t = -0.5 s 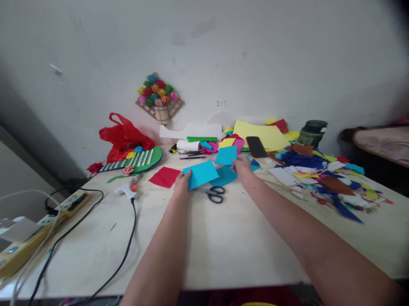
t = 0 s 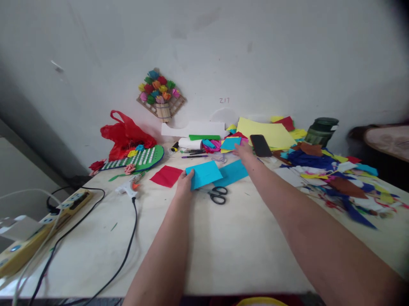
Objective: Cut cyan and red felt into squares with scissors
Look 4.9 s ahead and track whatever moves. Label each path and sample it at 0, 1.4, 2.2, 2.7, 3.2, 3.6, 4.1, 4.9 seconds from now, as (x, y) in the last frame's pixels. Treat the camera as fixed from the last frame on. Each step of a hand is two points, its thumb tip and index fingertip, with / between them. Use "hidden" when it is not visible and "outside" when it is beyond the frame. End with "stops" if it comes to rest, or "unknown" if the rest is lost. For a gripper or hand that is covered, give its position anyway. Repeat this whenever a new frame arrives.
cyan felt square: (204, 174) (225, 162) (223, 166) (225, 169) (221, 172) (226, 174) (221, 173) (224, 167)
left hand: (195, 168)/(193, 170) (214, 177)/(206, 181) (209, 180)/(208, 181) (201, 172)/(201, 174) (221, 177)/(222, 178) (204, 171)/(205, 171) (206, 175)/(205, 174) (224, 173)/(219, 176)

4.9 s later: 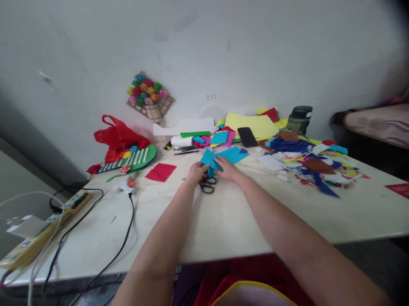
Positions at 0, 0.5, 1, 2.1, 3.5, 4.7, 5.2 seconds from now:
cyan felt square: (210, 159) (210, 160) (202, 166) (200, 168) (200, 170) (204, 168) (206, 168)
left hand: (211, 164)/(206, 167) (208, 165)/(207, 162) (195, 167)/(195, 164) (190, 167)/(196, 165) (195, 168)/(196, 166) (196, 165)/(196, 162) (198, 166)/(197, 161)
right hand: (214, 172)/(214, 159) (220, 161)/(214, 155) (215, 164)/(206, 155) (213, 172)/(202, 166) (213, 173)/(202, 168) (217, 161)/(217, 156) (215, 161)/(217, 162)

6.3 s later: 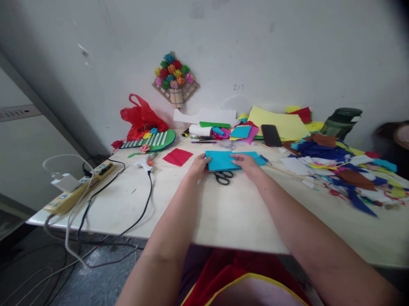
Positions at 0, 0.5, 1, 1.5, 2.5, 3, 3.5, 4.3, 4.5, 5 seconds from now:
cyan felt square: (221, 161) (221, 161) (222, 160) (220, 160) (215, 150) (225, 153) (226, 153) (220, 156) stops
long cyan felt strip: (245, 157) (245, 157) (245, 157) (245, 157) (237, 148) (249, 148) (248, 149) (241, 147) stops
left hand: (214, 157)/(214, 155) (214, 157)/(214, 153) (214, 156)/(215, 153) (213, 158)/(214, 154) (208, 153)/(208, 149) (219, 151)/(218, 147) (221, 152)/(221, 152) (214, 148)/(217, 148) stops
right hand: (231, 161)/(230, 156) (231, 162)/(230, 156) (231, 161)/(230, 155) (229, 162)/(228, 156) (227, 148)/(218, 154) (238, 146)/(236, 144) (238, 148)/(238, 147) (231, 149)/(228, 149) (231, 150)/(228, 148) (234, 147)/(228, 147)

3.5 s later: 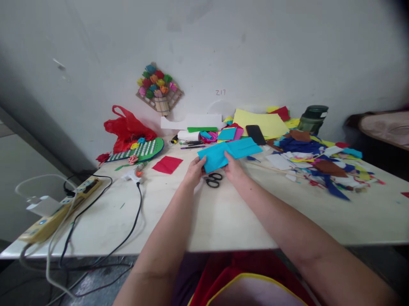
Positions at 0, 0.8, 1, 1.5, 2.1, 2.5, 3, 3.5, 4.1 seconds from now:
left hand: (208, 157)/(209, 156) (202, 153)/(205, 152) (201, 154)/(205, 152) (200, 154)/(204, 153) (199, 156)/(207, 157) (195, 153)/(207, 155) (205, 159)/(205, 158) stops
right hand: (224, 151)/(224, 150) (217, 153)/(215, 152) (218, 153)/(215, 152) (220, 151)/(215, 151) (219, 153)/(219, 155) (221, 153)/(220, 154) (223, 152)/(222, 152) stops

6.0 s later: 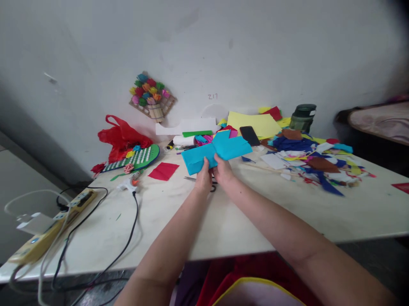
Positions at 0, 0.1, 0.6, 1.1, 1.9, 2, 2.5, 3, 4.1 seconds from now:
cyan felt square: (198, 159) (197, 159) (195, 159) (195, 157) (182, 160) (179, 160) (169, 161) stops
long cyan felt strip: (217, 151) (216, 152) (214, 152) (215, 152) (200, 156) (197, 157) (185, 156) stops
black-handled scissors: (210, 184) (210, 184) (210, 184) (210, 184) (210, 184) (210, 184) (200, 184) (207, 181) (194, 176)
left hand: (204, 157)/(203, 153) (203, 157)/(203, 153) (199, 158)/(201, 151) (201, 157)/(204, 150) (187, 159)/(188, 154) (184, 159)/(185, 155) (173, 159)/(173, 155) (168, 162)/(169, 157) (170, 162)/(170, 157)
right hand: (215, 152)/(212, 149) (213, 152)/(211, 150) (212, 156)/(214, 148) (212, 156)/(214, 149) (205, 169)/(203, 167) (204, 175)/(201, 173) (207, 186)/(205, 182) (215, 185)/(211, 183) (198, 177)/(202, 180)

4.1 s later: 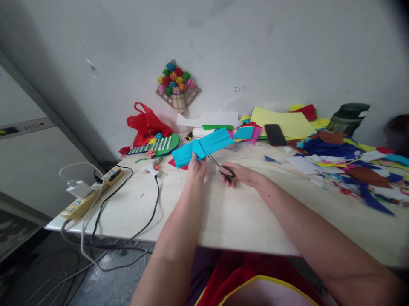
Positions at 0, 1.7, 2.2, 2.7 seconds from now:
long cyan felt strip: (204, 146) hidden hidden (213, 147)

